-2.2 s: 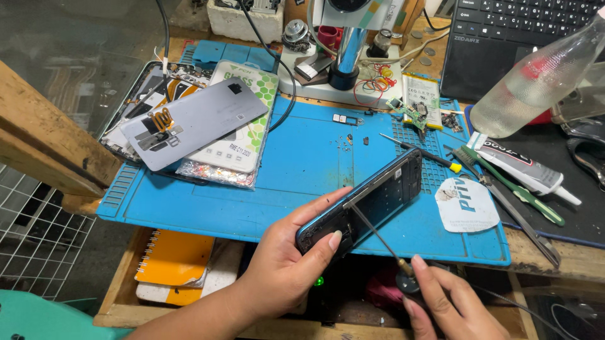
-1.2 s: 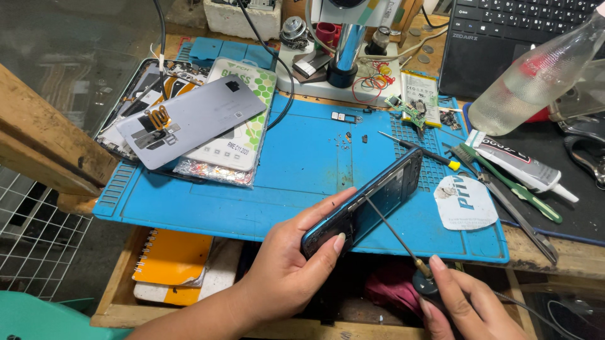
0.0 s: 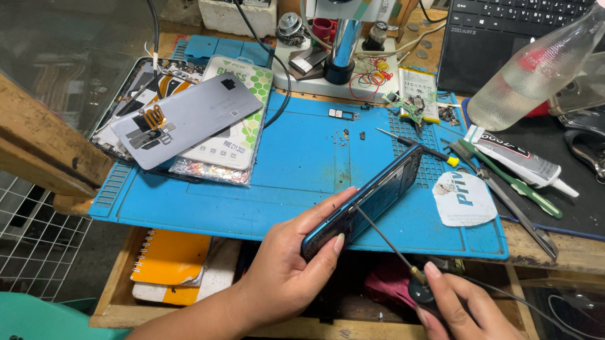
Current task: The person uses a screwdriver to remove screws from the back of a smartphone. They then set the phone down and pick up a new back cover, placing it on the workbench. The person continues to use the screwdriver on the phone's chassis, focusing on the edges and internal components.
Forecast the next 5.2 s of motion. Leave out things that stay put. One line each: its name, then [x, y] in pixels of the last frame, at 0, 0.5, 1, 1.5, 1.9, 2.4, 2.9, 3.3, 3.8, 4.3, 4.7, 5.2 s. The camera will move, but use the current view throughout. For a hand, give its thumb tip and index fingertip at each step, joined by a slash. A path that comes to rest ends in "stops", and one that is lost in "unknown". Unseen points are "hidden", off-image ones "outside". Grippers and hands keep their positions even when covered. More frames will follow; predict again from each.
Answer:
black rotary tool with thin metal rod: [421, 284] [416, 282] [433, 286] [444, 276] [433, 286] [429, 291] [435, 287] [435, 287] [433, 276] [427, 269] stops
right hand: [419, 307]/[429, 269] [415, 303]/[424, 266] [432, 309]/[442, 270] [443, 303]/[455, 264] [434, 309]/[444, 268] [427, 313]/[437, 273] [433, 313]/[444, 272] [432, 315]/[443, 273] [431, 298]/[444, 258] [424, 291]/[437, 252] stops

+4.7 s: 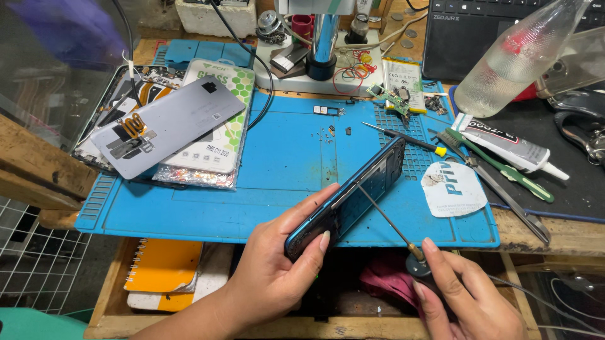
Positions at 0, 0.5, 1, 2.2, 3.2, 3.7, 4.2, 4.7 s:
black rotary tool with thin metal rod: [419, 262] [420, 260] [424, 258] [432, 259] [430, 260] [435, 258] stops
right hand: [417, 284]/[428, 245] [418, 283]/[429, 243] [425, 280]/[433, 241] [431, 285]/[440, 242] [430, 285]/[440, 244] [435, 281]/[445, 239] stops

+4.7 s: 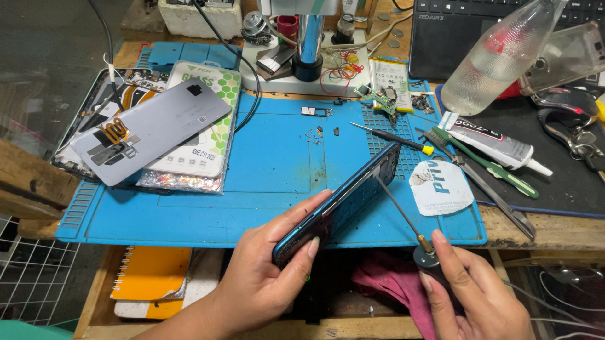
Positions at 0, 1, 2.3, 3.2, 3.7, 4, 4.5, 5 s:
black rotary tool with thin metal rod: [427, 254] [429, 251] [427, 260] [445, 258] [438, 261] [418, 267] [423, 259] [422, 257]
right hand: [427, 278]/[436, 236] [428, 276]/[438, 234] [425, 284]/[437, 242] [444, 281]/[458, 241] [437, 283]/[448, 243] [418, 286]/[429, 247] [420, 281]/[432, 242] [420, 279]/[432, 241]

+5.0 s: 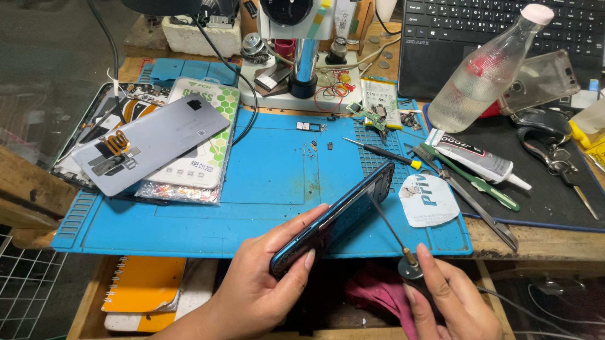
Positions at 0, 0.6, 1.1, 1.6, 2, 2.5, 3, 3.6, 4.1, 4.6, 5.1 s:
blue and black smartphone chassis: [334, 218] [330, 216] [350, 213] [361, 219] [350, 209] [345, 210] [343, 211] [344, 210] [345, 211] [344, 211] [345, 216]
black rotary tool with thin metal rod: [410, 265] [484, 275] [427, 280] [438, 279] [472, 274] [480, 271] [483, 267] [477, 262] [469, 257] [462, 255] [470, 260]
left hand: [310, 259]/[322, 206] [307, 217]/[316, 195] [338, 212]/[344, 192] [327, 221]/[364, 189] [336, 222]/[390, 204] [336, 226]/[385, 203] [338, 225]/[388, 204] [337, 223]/[388, 205] [337, 222]/[392, 210] [337, 223]/[392, 212] [341, 227]/[394, 214]
right hand: [409, 286]/[419, 249] [479, 296]/[502, 250] [433, 303]/[438, 266] [442, 308]/[442, 272] [479, 297]/[483, 267] [486, 289]/[483, 265] [487, 288]/[482, 259] [483, 280]/[475, 254] [477, 276]/[466, 251] [473, 276]/[460, 251] [475, 283]/[475, 255]

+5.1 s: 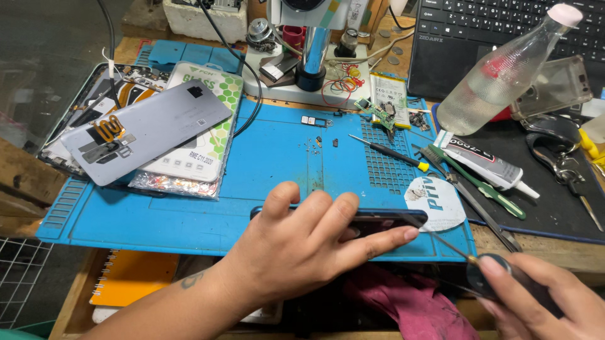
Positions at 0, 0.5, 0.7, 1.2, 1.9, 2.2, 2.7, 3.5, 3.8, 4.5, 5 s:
blue and black smartphone chassis: [360, 219] [373, 225] [374, 224] [372, 221] [378, 193] [369, 193] [340, 268] [337, 278] stops
black rotary tool with thin metal rod: [480, 269] [427, 285] [421, 284] [414, 282] [463, 282] [455, 287] [424, 299] [409, 288] [410, 285] stops
left hand: [355, 231]/[414, 221] [364, 216]/[365, 175] [362, 218]/[367, 165] [358, 212]/[364, 158] [344, 197]/[347, 193] [371, 176]/[340, 156] [348, 239]/[338, 223] [334, 264]/[350, 219] [338, 265]/[353, 221] stops
right hand: [484, 292]/[487, 265] [430, 312]/[440, 270] [422, 308]/[430, 265] [415, 306]/[424, 264] [458, 304]/[476, 265] [451, 308]/[468, 269] [421, 317]/[434, 281] [414, 319]/[411, 285] [414, 311]/[414, 282] [410, 314]/[412, 281] [413, 313]/[415, 275]

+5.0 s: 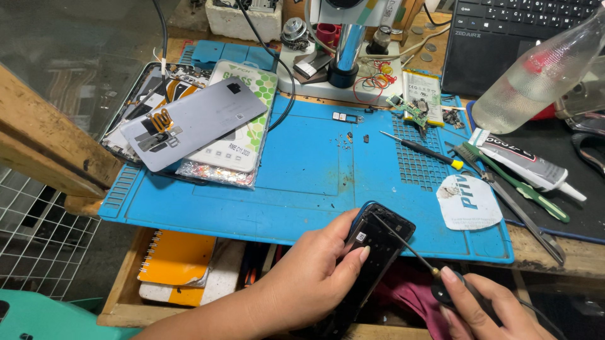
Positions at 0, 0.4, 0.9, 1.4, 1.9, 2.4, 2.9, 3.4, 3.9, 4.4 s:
blue and black smartphone chassis: [367, 266] [368, 267] [368, 268] [367, 269] [367, 270] [369, 283] [340, 337] [321, 329] [328, 313] [327, 309]
black rotary tool with thin metal rod: [442, 282] [439, 286] [447, 287] [451, 291] [457, 287] [485, 300] [481, 320] [433, 321] [437, 309] [440, 304]
left hand: [368, 253]/[383, 218] [367, 255]/[384, 219] [368, 256]/[384, 221] [366, 258]/[383, 219] [367, 259]/[381, 218] [369, 269]/[379, 238] outside/[354, 292] [305, 312]/[337, 231] [315, 317]/[353, 230] [314, 315]/[352, 233]
right hand: [442, 313]/[445, 275] [440, 315]/[441, 280] [451, 311]/[449, 280] [459, 312]/[453, 286] [460, 312]/[460, 280] [476, 324]/[488, 281] outside/[462, 301] [447, 337]/[440, 312] [441, 332]/[444, 297] [446, 329]/[446, 292]

